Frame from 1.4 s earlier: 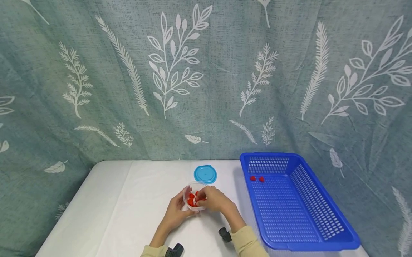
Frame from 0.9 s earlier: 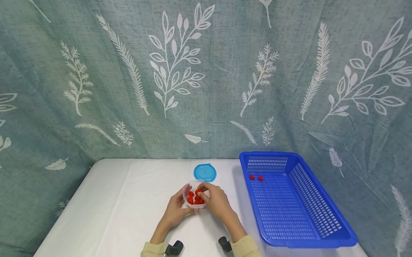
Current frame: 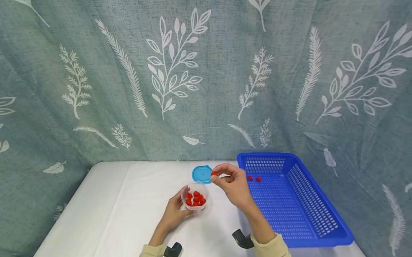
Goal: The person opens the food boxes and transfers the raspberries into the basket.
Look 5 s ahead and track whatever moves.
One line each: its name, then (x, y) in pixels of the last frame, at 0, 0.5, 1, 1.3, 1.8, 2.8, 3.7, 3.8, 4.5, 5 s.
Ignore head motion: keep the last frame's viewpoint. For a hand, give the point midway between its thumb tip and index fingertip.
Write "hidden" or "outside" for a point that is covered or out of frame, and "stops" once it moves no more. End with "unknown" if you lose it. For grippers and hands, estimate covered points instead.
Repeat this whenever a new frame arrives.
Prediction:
red raspberry: (214, 173) (248, 161) (264, 163) (266, 163) (268, 172) (265, 179) (261, 180) stops
right hand: (216, 174) (250, 161) (265, 163) (267, 163) (269, 172) (268, 178) (259, 150) (255, 146) (218, 169) (201, 190)

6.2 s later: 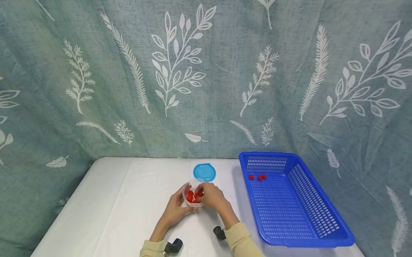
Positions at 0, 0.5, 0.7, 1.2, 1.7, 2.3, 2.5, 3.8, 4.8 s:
red raspberry: hidden (197, 191) (197, 191) (200, 188) (204, 186) (238, 170) (249, 165) (272, 155) (273, 174)
right hand: (202, 194) (201, 191) (202, 190) (204, 187) (208, 184) (241, 170) (251, 165) (274, 153) (275, 174)

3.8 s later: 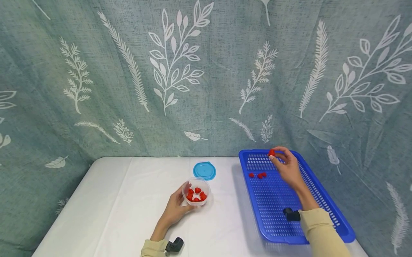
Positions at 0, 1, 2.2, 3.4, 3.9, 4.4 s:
red raspberry: (272, 153) (273, 172) (269, 176) stops
right hand: (273, 152) (275, 172) (271, 146) (223, 156) (210, 174) (205, 183)

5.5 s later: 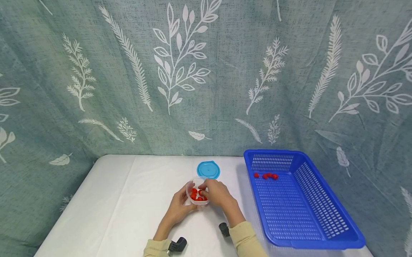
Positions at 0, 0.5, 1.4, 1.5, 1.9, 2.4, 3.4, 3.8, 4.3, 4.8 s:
red raspberry: hidden hidden hidden hidden (201, 192) (202, 191) (212, 185) (236, 165) (267, 153) (277, 158)
right hand: (205, 189) (205, 191) (205, 191) (205, 190) (206, 189) (207, 188) (214, 183) (236, 165) (267, 153) (277, 156)

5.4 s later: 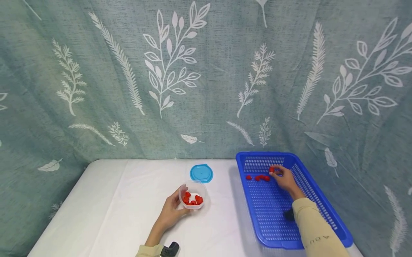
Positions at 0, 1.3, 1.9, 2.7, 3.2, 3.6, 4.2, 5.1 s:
right hand: (273, 169) (275, 167) (247, 152) (203, 181) (199, 191) (197, 196) (197, 199) (196, 195)

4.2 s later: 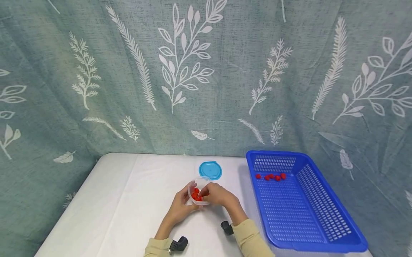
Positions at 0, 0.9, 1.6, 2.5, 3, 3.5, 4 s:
red raspberry: hidden (202, 193) (202, 191) (204, 187) (209, 180) (231, 166) (261, 154)
right hand: (206, 196) (205, 192) (206, 189) (208, 186) (212, 180) (234, 166) (263, 154)

